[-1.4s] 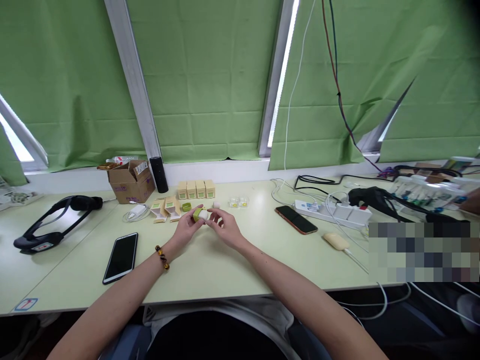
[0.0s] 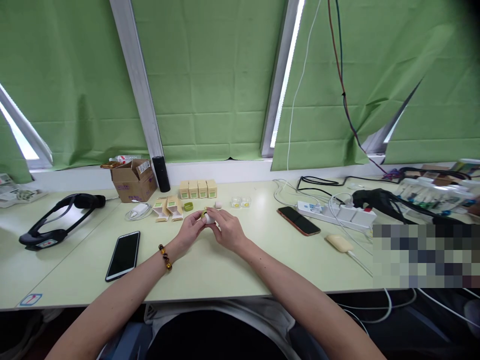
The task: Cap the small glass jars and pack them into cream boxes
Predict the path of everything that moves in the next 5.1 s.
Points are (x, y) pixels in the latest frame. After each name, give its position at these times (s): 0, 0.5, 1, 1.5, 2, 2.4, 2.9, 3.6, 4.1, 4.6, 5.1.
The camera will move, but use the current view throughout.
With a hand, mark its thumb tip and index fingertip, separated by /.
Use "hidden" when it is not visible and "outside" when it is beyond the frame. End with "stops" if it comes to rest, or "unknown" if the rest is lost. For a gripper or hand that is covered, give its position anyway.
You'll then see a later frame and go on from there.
small green and white jar: (207, 217) (207, 217) (205, 218) (206, 218) (210, 213) (210, 216) (205, 214) (197, 209) stops
clear square jar cap: (235, 203) (235, 203) (235, 203) (235, 203) (235, 203) (235, 203) (235, 203) (236, 204) (231, 208) (215, 211) (221, 212)
left hand: (208, 218)/(211, 214) (208, 218)/(212, 215) (210, 220)/(210, 220) (209, 219)/(210, 220) (203, 219)/(202, 206) (203, 226)/(211, 211) (208, 219)/(206, 207) (195, 206)/(194, 204) stops
right hand: (211, 222)/(204, 213) (210, 222)/(205, 210) (208, 223)/(204, 211) (208, 223)/(204, 210) (209, 220)/(210, 205) (212, 213)/(216, 206) (218, 208)/(215, 208) (244, 205)/(239, 204) (233, 207)/(232, 209) (218, 209)/(219, 210) (225, 197)/(220, 206)

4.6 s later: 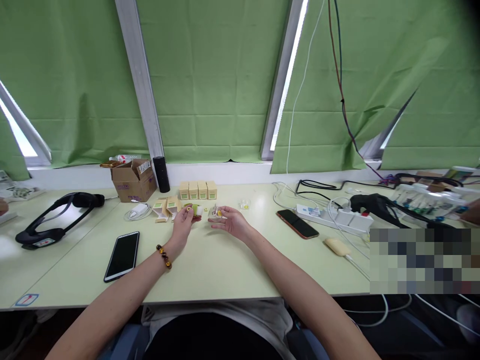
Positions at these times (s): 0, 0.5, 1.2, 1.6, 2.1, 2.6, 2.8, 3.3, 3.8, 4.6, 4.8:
small green and white jar: (196, 210) (195, 210) (196, 211) (198, 212) (201, 213) (203, 215) (204, 215) (205, 215) (205, 216) stops
left hand: (193, 207)/(193, 206) (193, 207)/(193, 206) (194, 207)/(194, 206) (195, 208)/(195, 206) (198, 209)/(197, 208) (200, 211)/(199, 210) (200, 211)/(199, 210) (201, 212)/(199, 211) (203, 213)/(201, 213) (208, 220)/(205, 212) (210, 221)/(205, 213)
right hand: (218, 211)/(220, 211) (226, 199)/(220, 208) (225, 200)/(221, 206) (209, 219)/(213, 209) (208, 225)/(213, 211) (207, 227)/(213, 212) stops

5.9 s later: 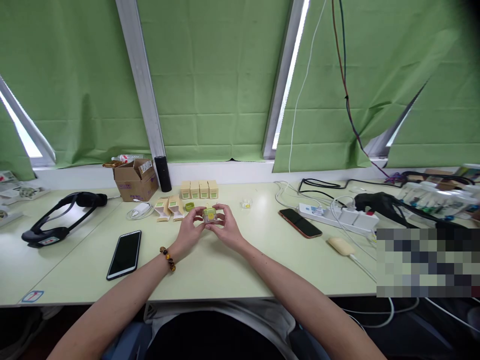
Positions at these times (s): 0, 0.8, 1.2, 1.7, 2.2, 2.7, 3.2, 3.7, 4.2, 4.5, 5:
small green and white jar: (210, 214) (210, 212) (208, 213) (206, 216) (211, 215) (215, 225) (215, 222) (215, 222) (215, 222) (215, 222) hidden
clear square jar cap: (210, 216) (210, 215) (209, 216) (207, 219) (211, 219) (215, 229) (214, 227) (214, 227) hidden hidden hidden
cream cardboard box: (176, 207) (176, 207) (176, 207) (176, 207) (176, 207) (176, 207) (174, 205) (179, 197) (214, 194) (217, 197) (208, 209)
left hand: (207, 222)/(206, 209) (210, 220)/(205, 207) (208, 219)/(204, 208) (206, 221)/(208, 211) (204, 219)/(203, 207) (198, 219)/(201, 224) (187, 216)/(186, 215) (189, 210)/(189, 200) (213, 231)/(221, 216) (212, 234)/(220, 226) (203, 214)/(198, 206)
right hand: (206, 225)/(213, 209) (215, 217)/(216, 204) (215, 216)/(214, 206) (208, 224)/(211, 210) (213, 223)/(214, 208) (221, 233)/(212, 222) (229, 219)/(221, 208) (227, 210)/(223, 201) (216, 213)/(212, 198) (223, 205)/(218, 198) (214, 216)/(212, 209)

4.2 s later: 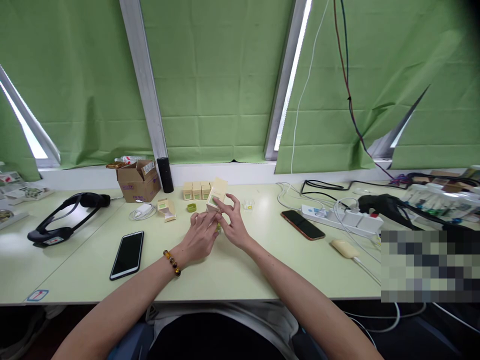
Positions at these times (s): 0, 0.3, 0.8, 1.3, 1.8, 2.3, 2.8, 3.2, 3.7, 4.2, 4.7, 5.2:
cream cardboard box: (217, 195) (219, 199) (211, 210) (214, 219) (211, 219) (208, 219) (202, 207) (208, 211) (210, 210) (210, 210) (211, 209) (214, 208)
left hand: (215, 232)/(223, 218) (215, 236)/(222, 227) (205, 215)/(200, 207) (203, 223)/(200, 216) (201, 228)/(206, 235) (207, 227)/(198, 220) (198, 211)/(193, 204) (199, 211)/(202, 207) (209, 222)/(203, 204) (209, 219)/(204, 204) (209, 222)/(206, 204) (216, 238)/(207, 200)
right hand: (218, 214)/(214, 200) (226, 207)/(220, 199) (217, 217)/(214, 210) (218, 219)/(225, 201) (221, 219)/(224, 202) (221, 220)/(224, 202) (220, 220)/(218, 204) (218, 221)/(212, 208) (218, 220)/(212, 208) (215, 221)/(213, 208) (217, 219)/(214, 210) (218, 217)/(216, 208)

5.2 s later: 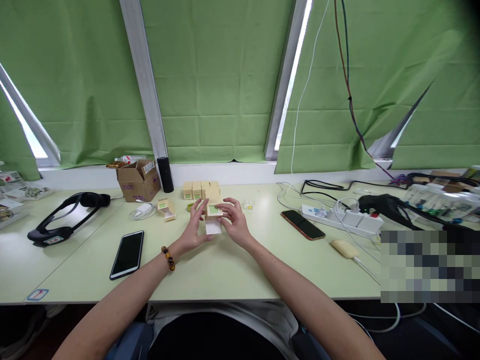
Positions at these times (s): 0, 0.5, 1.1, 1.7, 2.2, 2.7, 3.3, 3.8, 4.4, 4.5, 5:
cream cardboard box: (214, 208) (211, 209) (210, 210) (210, 209) (209, 208) (210, 207) (208, 207) (205, 208) (196, 211) (195, 216) (195, 217)
left hand: (216, 238)/(207, 200) (210, 223)/(206, 202) (207, 218)/(205, 203) (208, 219)/(205, 203) (211, 221)/(206, 203) (209, 219)/(206, 205) (209, 218)/(206, 205) (205, 214)/(196, 199) (197, 216)/(188, 201) stops
right hand: (218, 217)/(216, 207) (217, 219)/(214, 209) (217, 220)/(212, 209) (214, 222)/(211, 208) (215, 220)/(212, 208) (216, 219)/(211, 208) (216, 218)/(211, 209) (214, 219)/(214, 206) (216, 229)/(216, 205) (217, 232)/(218, 209) (220, 230)/(218, 215)

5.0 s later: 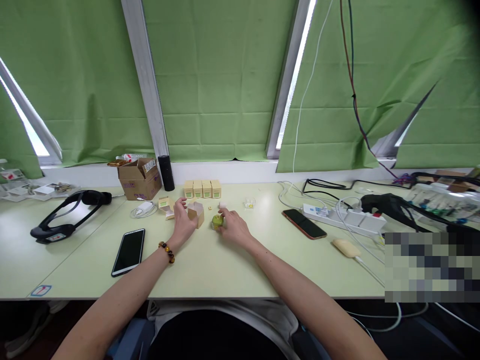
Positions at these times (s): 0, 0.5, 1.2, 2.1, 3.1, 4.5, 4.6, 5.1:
small green and white jar: (217, 221) (218, 221) (220, 206) (214, 218) (212, 223) hidden hidden hidden
clear square jar cap: (217, 226) (217, 226) (220, 211) hidden hidden hidden hidden hidden
cream cardboard box: (196, 215) (201, 217) (210, 225) (213, 228) stops
left hand: (197, 215)/(187, 200) (199, 216)/(202, 208) (206, 215)/(210, 208) (202, 223)/(210, 208) (203, 224)/(210, 208) (210, 221)/(205, 210) (210, 221)/(206, 211) (209, 221)/(208, 219)
right hand: (220, 228)/(219, 214) (222, 226)/(219, 216) (220, 212)/(222, 203) (217, 226)/(215, 218) (214, 222)/(212, 223) (217, 220)/(219, 209) (216, 220)/(219, 209) (220, 220)/(217, 215)

